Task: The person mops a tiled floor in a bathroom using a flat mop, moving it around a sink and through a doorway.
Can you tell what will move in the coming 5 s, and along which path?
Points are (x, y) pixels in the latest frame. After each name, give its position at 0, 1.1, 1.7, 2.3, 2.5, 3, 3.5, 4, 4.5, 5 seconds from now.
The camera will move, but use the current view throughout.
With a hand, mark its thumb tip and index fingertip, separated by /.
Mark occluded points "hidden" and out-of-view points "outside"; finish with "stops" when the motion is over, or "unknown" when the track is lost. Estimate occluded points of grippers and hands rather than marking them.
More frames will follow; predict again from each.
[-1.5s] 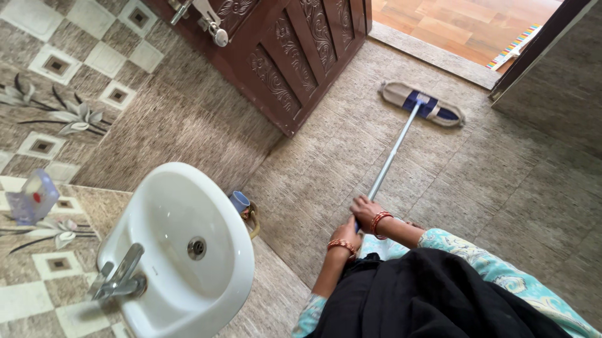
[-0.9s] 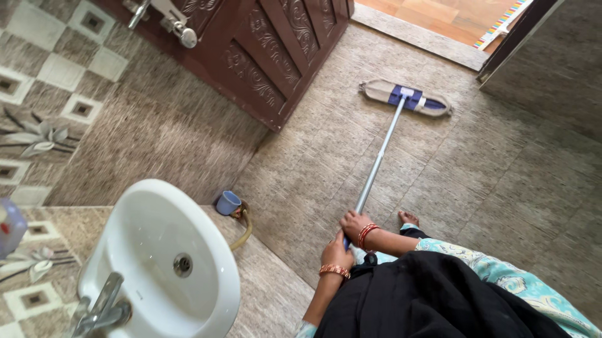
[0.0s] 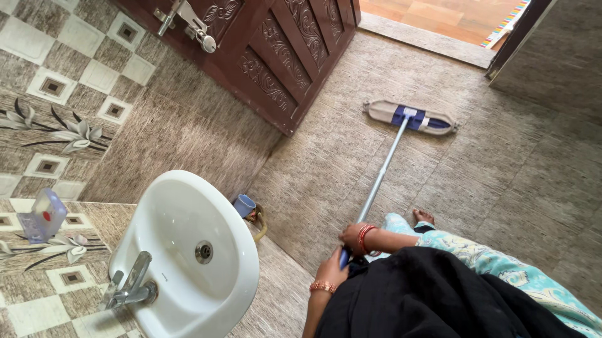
flat mop with blue head and silver pole: (383, 171) (393, 137) (371, 168) (395, 122) (377, 150) (357, 165) (363, 111) (355, 176) (368, 136) (368, 129)
left hand: (348, 266)/(339, 243) (364, 223)/(354, 205) (341, 267)/(330, 250) (382, 207)/(376, 197) (360, 237)/(357, 227) (346, 261)/(344, 247) (366, 185)/(356, 175) (338, 272)/(332, 258) (373, 222)/(362, 207) (372, 206)/(361, 193)
right hand: (354, 254)/(348, 240) (364, 211)/(360, 202) (339, 254)/(337, 249) (376, 198)/(374, 189) (356, 228)/(352, 219) (343, 248)/(341, 244) (378, 182)/(364, 164) (341, 257)/(338, 250) (364, 213)/(358, 203) (373, 197)/(359, 182)

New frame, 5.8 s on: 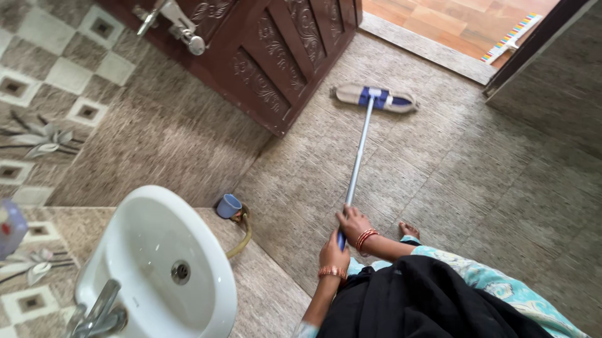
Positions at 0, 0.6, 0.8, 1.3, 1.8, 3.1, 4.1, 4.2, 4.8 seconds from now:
flat mop with blue head and silver pole: (360, 152) (398, 132) (409, 169) (415, 169) (454, 176) (415, 186) (374, 178) (384, 184) (406, 213)
left hand: (346, 245)/(336, 227) (404, 230)/(406, 210) (430, 256)/(445, 231) (457, 261)/(476, 237) (527, 256)/(538, 236) (515, 239)/(511, 222) (456, 221)/(449, 202) (476, 227)/(468, 208) (531, 259)/(515, 238)
right hand: (344, 232)/(338, 214) (414, 205)/(417, 204) (438, 255)/(447, 243) (457, 250)/(462, 230) (541, 263)/(532, 231) (528, 249)/(517, 225) (462, 232)/(457, 208) (484, 237)/(475, 213) (546, 267)/(525, 239)

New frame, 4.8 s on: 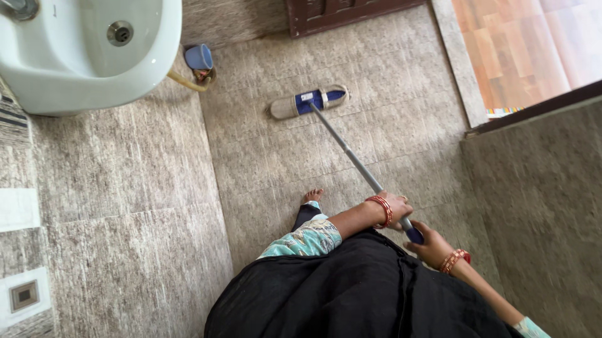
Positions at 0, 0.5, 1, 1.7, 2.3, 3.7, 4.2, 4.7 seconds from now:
flat mop with blue head and silver pole: (347, 150) (318, 111) (342, 166) (290, 103) (323, 147) (336, 159) (292, 109) (323, 135)
left hand: (401, 232)/(403, 216) (351, 181)/(361, 164) (408, 242)/(409, 223) (339, 174)/(343, 152) (400, 216)/(402, 201) (415, 224)/(420, 221) (341, 170)/(351, 161) (383, 196)/(386, 195)
right hand: (404, 245)/(408, 222) (356, 189)/(363, 172) (413, 257)/(415, 229) (349, 173)/(352, 155) (402, 219)/(404, 203) (425, 241)/(425, 221) (348, 183)/(353, 170) (391, 211)/(392, 199)

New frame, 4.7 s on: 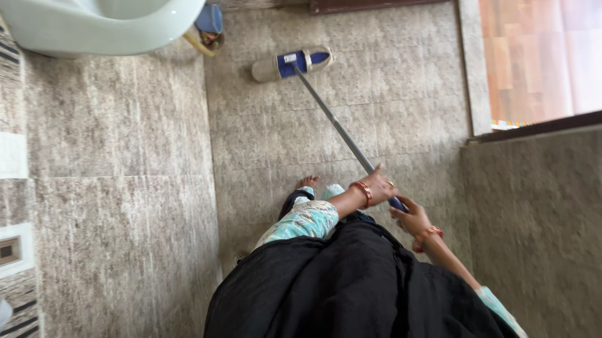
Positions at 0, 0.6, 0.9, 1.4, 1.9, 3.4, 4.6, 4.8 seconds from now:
flat mop with blue head and silver pole: (335, 123) (370, 141) (351, 91) (371, 140) (368, 137) (385, 113) (409, 145) (401, 102)
left hand: (386, 194)/(389, 192) (420, 229)/(421, 228) (381, 172)/(392, 163) (414, 222)/(413, 220) (404, 225)/(404, 220) (408, 195)/(411, 193) (432, 234)/(436, 229) (402, 177)/(404, 169)
right hand: (391, 209)/(394, 197) (424, 246)/(428, 232) (379, 184)/(388, 173) (417, 236)/(421, 221) (405, 238)/(410, 223) (402, 210)/(411, 198) (434, 250)/(438, 238) (400, 188)/(408, 185)

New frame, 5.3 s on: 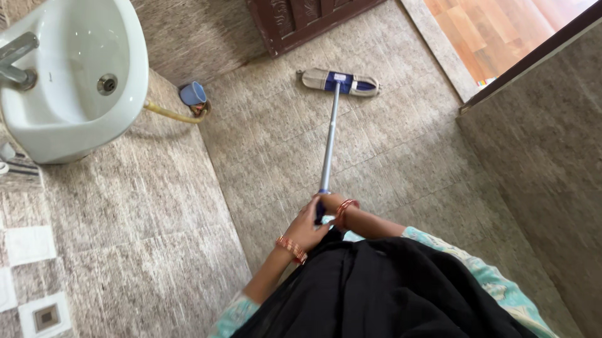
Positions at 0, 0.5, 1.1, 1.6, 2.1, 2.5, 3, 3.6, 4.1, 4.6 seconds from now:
flat mop with blue head and silver pole: (333, 124) (320, 116) (316, 90) (329, 66) (360, 36) (370, 28) (366, 42) (334, 127) (360, 76) (366, 76)
left hand: (328, 224)/(316, 193) (288, 200)/(280, 177) (277, 182)/(268, 164) (277, 153)/(267, 135) (324, 124)/(313, 109) (334, 120)/(322, 103) (334, 129)/(322, 114) (295, 225)/(284, 209) (337, 167)/(324, 150) (352, 162)/(338, 154)
right hand: (322, 217)/(317, 207) (281, 190)/(286, 197) (264, 164)/(269, 160) (266, 135)/(276, 141) (314, 109)/(322, 112) (324, 104)/(330, 105) (324, 115)/(328, 115) (283, 212)/(288, 210) (329, 151)/(332, 144) (336, 153)/(351, 141)

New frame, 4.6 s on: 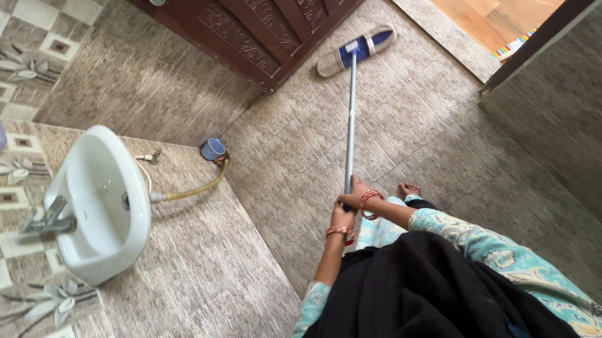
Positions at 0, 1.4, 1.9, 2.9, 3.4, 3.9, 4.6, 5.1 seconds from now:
flat mop with blue head and silver pole: (352, 114) (352, 133) (346, 170) (344, 167) (344, 157) (368, 89) (434, 185) (436, 173)
left hand: (358, 206)/(344, 197) (349, 230)/(338, 215) (331, 280)/(319, 261) (325, 269)/(318, 255) (332, 265)/(325, 251) (398, 177)/(380, 156) (505, 297)/(524, 275) (495, 253)/(496, 229)
right hand: (341, 199)/(355, 180) (345, 214)/(335, 206) (331, 261)/(325, 252) (326, 251)/(321, 245) (332, 246)/(327, 239) (385, 149)/(383, 157) (516, 306)/(525, 277) (492, 262)/(499, 240)

